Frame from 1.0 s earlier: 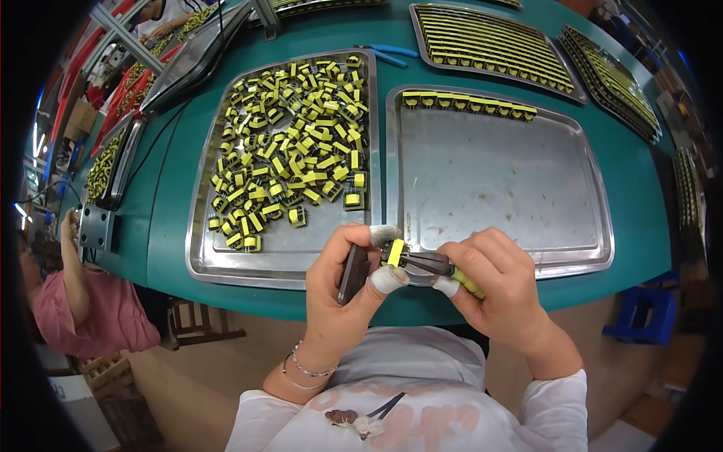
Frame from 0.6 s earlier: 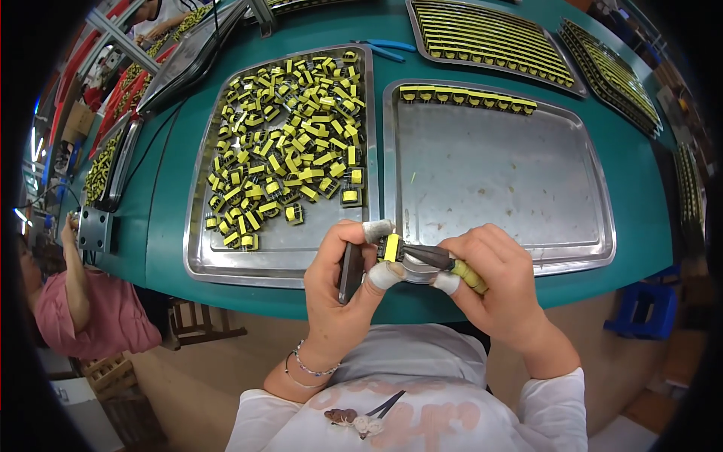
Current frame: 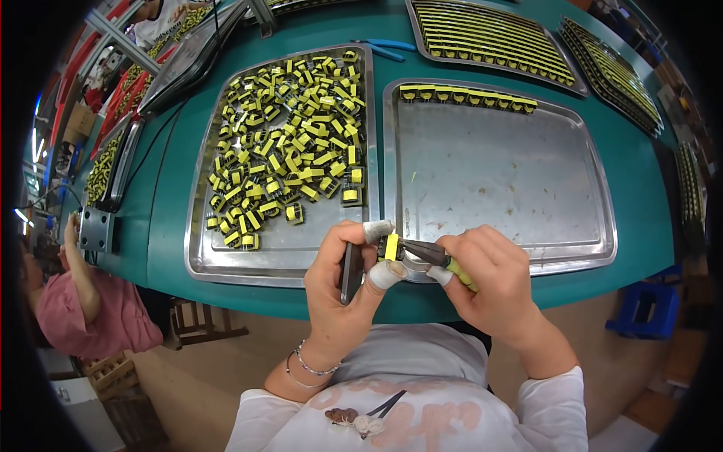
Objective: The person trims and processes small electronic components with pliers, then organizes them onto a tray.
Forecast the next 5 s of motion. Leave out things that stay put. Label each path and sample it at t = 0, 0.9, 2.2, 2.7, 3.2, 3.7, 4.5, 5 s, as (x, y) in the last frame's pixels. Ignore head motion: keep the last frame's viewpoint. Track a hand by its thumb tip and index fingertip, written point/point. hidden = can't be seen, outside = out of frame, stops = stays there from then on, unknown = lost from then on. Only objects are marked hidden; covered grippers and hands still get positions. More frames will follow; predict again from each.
pliers with yellow-wrapped handles: (445, 259) (437, 237) (435, 286) (436, 289) (426, 336) (506, 299) (541, 103) (541, 110)
flat dark metal block: (350, 273) (354, 274) (367, 275) (380, 283) (392, 290) (321, 253) (310, 247) (316, 248)
small yellow and black transformer: (391, 247) (407, 258) (389, 277) (393, 279) (428, 279) (470, 278) (532, 104) (535, 105)
left hand: (400, 266)/(376, 232) (390, 252)/(394, 218) (288, 285)/(377, 175) unknown
right hand: (450, 276)/(443, 246) (419, 270)/(400, 240) (414, 292)/(400, 260) (415, 297)/(399, 266) (420, 319)/(399, 302) (493, 278)/(481, 258) (545, 113)/(544, 96) (541, 119)/(542, 100)

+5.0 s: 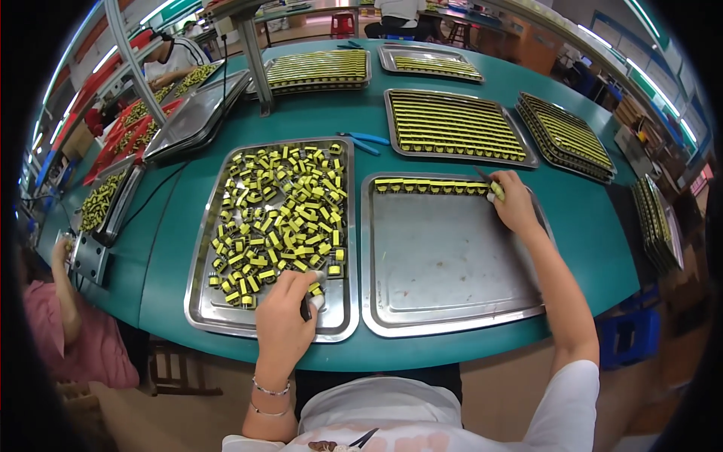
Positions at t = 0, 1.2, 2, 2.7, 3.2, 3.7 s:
pliers with yellow-wrapped handles: (494, 186) (491, 251) (482, 253) (485, 255) (486, 261) (494, 268)
flat dark metal block: (305, 308) (320, 332) hidden hidden hidden hidden
small yellow and black transformer: (315, 289) (330, 307) hidden hidden hidden hidden
left hand: (310, 305)/(317, 279) (322, 315)/(327, 289) (319, 325)/(332, 296) (332, 324)/(341, 294) (329, 315)/(340, 292) (336, 317)/(342, 289)
right hand: (494, 194)/(494, 177) (487, 256)/(488, 242) (489, 264)/(480, 243) (493, 266)/(483, 248) (499, 274)/(483, 251) (489, 265)/(480, 247)

